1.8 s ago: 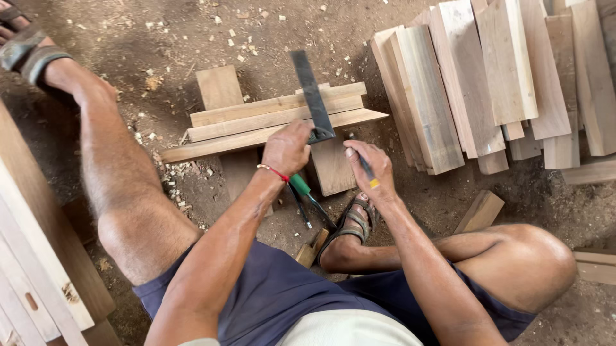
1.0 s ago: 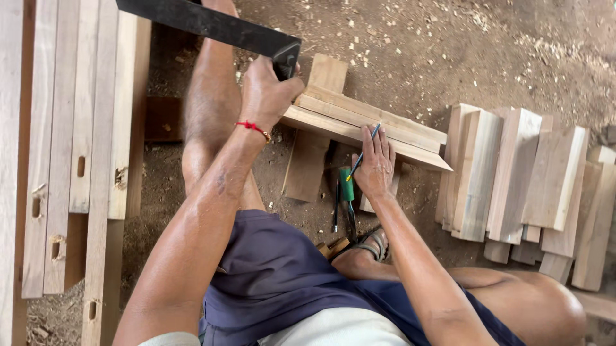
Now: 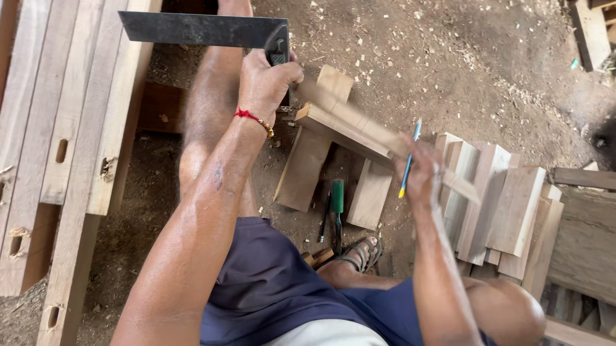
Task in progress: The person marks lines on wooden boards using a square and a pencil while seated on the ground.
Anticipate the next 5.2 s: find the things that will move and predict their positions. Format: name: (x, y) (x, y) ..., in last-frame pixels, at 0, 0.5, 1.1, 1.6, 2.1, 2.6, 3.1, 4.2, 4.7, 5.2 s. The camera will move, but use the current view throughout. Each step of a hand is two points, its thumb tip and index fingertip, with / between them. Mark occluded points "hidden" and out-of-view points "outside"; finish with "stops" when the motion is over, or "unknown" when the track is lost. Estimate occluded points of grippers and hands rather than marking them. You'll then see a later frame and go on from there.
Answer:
black metal try square: (226, 32) (227, 28) (242, 10) (303, 17) (343, 59) (325, 192) (299, 191) (321, 192) (331, 202) (331, 202)
blue pencil with yellow end: (410, 159) (413, 130) (378, 129) (460, 177) (461, 223) (459, 220) (454, 217) (494, 231) (524, 270) (402, 205)
long wooden board with pointed mitered end: (380, 136) (381, 113) (359, 116) (383, 99) stops
short rectangular wooden plank: (458, 187) (458, 187) (458, 187) (458, 187) (458, 187) (473, 182) (476, 178) (485, 192) (517, 175) (383, 144)
left hand: (298, 75)/(293, 68) (299, 77)/(293, 72) (311, 68)/(308, 55) (345, 65)/(343, 50) (376, 104)/(363, 94) (353, 224)/(340, 224) (326, 221)/(311, 218) (353, 222)/(347, 215) (437, 180)/(436, 176) (377, 139)/(384, 143)
right hand: (397, 151)/(401, 134) (390, 133)/(399, 114) (354, 151)/(372, 110) (456, 165)/(459, 176) (445, 226)/(467, 225) (436, 215)/(464, 221) (428, 218)/(465, 215) (472, 227)/(474, 222) (498, 240)/(483, 220) (398, 198)/(366, 194)

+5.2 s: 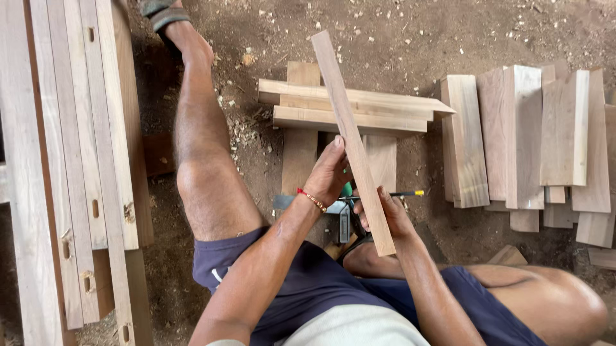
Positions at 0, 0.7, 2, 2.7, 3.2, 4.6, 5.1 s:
blue pencil with yellow end: (395, 194) (397, 208) (413, 193) (409, 202) (410, 204) (402, 207) (389, 211)
short rectangular wooden plank: (353, 142) (357, 148) (332, 130) (367, 150) (370, 155) (332, 141) (312, 138)
left hand: (339, 142)/(354, 141) (359, 163)/(345, 144) (315, 129)/(315, 134) (368, 173)/(364, 150) (369, 179)/(365, 149) (300, 134)/(333, 131) (272, 134)/(311, 114)
right hand: (385, 189)/(358, 193) (381, 188)/(364, 184) (388, 179)/(381, 176) (393, 184)/(388, 181) (394, 184)/(386, 181) (373, 206)/(384, 192) (364, 227)/(368, 193)

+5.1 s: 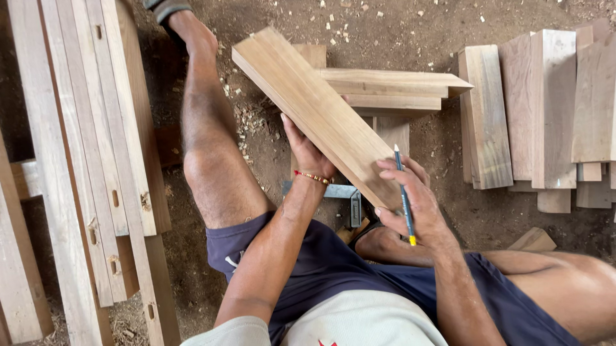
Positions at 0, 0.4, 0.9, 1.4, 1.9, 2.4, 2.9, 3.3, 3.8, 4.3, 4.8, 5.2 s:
blue pencil with yellow end: (404, 195) (426, 188) (425, 182) (423, 195) (427, 194) (434, 191) (430, 192) (429, 192) (473, 190) (452, 182) (443, 171) (436, 169)
short rectangular wooden plank: (321, 120) (315, 118) (311, 113) (308, 107) (318, 112) (332, 106) (324, 112) (326, 111) (374, 88) (359, 142) (354, 139) (347, 139)
left hand: (280, 118)/(321, 94) (272, 116)/(318, 90) (268, 115)/(304, 87) (270, 115)/(310, 88) (279, 115)/(313, 95) (303, 110)/(319, 101) (300, 110)/(319, 104) (293, 113)/(311, 106) (369, 124)/(353, 99) (368, 149)/(382, 139) (340, 121)/(337, 114) (256, 126)/(262, 125)
right hand: (378, 212)/(381, 177) (391, 208)/(404, 166) (393, 192)/(407, 157) (400, 179)/(393, 169) (392, 191)/(388, 177) (400, 190)/(414, 171) (395, 190)/(414, 169) (395, 190)/(412, 171) (464, 163)/(457, 153) (443, 163)/(447, 156) (432, 159)/(433, 151) (429, 153)/(427, 150)

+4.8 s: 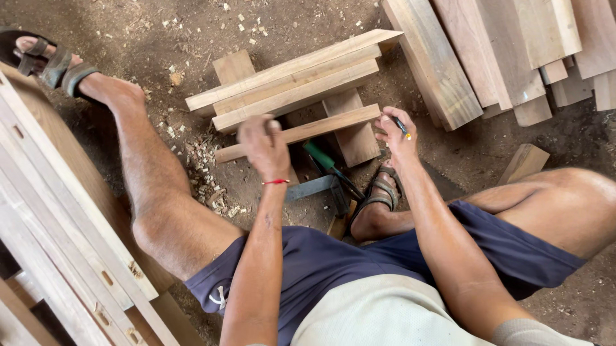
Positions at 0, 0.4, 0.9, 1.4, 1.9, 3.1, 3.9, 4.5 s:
blue pencil with yellow end: (400, 126) (394, 125) (386, 109) (385, 108) (387, 105) (385, 106) (389, 101) (383, 108)
short rectangular wooden plank: (298, 133) (298, 131) (289, 122) (291, 117) (297, 115) (291, 117) (298, 110) (294, 118)
left hand: (274, 123)/(269, 117) (211, 154)/(220, 149) (210, 152)/(217, 145) (212, 148)/(210, 138) (218, 145)/(216, 137) (214, 147)/(213, 138) (218, 142)/(214, 135) (216, 147)/(212, 140)
right hand: (384, 118)/(384, 110) (379, 113)/(380, 109) (372, 98)/(374, 92) (371, 96)/(378, 82) (371, 93)/(376, 83) (372, 94)/(375, 83) (370, 89)/(372, 80) (366, 96)/(367, 87)

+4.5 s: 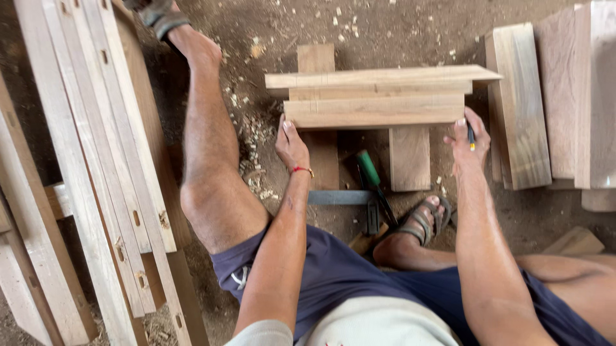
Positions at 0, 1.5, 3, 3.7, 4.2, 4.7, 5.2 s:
black metal try square: (345, 198) (410, 114) (430, 92) stops
blue pencil with yellow end: (471, 136) (455, 174) (477, 155) (469, 155) (468, 154) (467, 152) (483, 154)
left hand: (286, 120)/(282, 112) (407, 135)/(439, 123) (409, 156)/(440, 126) stops
right hand: (457, 118)/(461, 108) (438, 161)/(426, 159) (463, 136)/(465, 129) (453, 138)/(457, 128) (451, 137)/(456, 128) (450, 136)/(454, 126) (466, 137)/(469, 128)

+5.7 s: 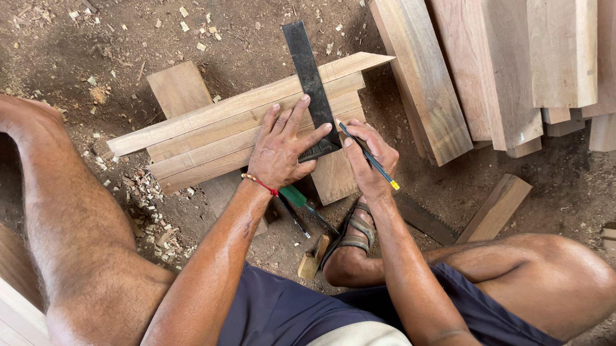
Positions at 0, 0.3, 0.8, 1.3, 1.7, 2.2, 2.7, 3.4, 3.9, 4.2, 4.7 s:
black metal try square: (311, 86) (310, 87) (312, 87) (313, 89) (256, 167) (227, 146) (201, 140) stops
blue pencil with yellow end: (369, 155) (367, 155) (375, 155) (431, 126) (203, 229) (233, 177) (154, 229) (180, 217) (188, 214) (191, 213) (195, 210)
left hand: (311, 165)/(330, 127) (310, 164)/(329, 127) (311, 164)/(330, 126) (307, 150)/(321, 121) (219, 202)/(234, 192) (246, 183)/(249, 181) (152, 211)/(165, 202) (183, 210)/(179, 195) (189, 206)/(179, 189) (192, 206)/(180, 188) (197, 205)/(184, 186)
right hand: (346, 140)/(348, 128) (346, 140)/(348, 128) (352, 140)/(352, 129) (392, 129)/(388, 122) (241, 261)/(248, 237) (262, 206)/(256, 180) (258, 188)/(245, 165) (260, 186)/(244, 168) stops

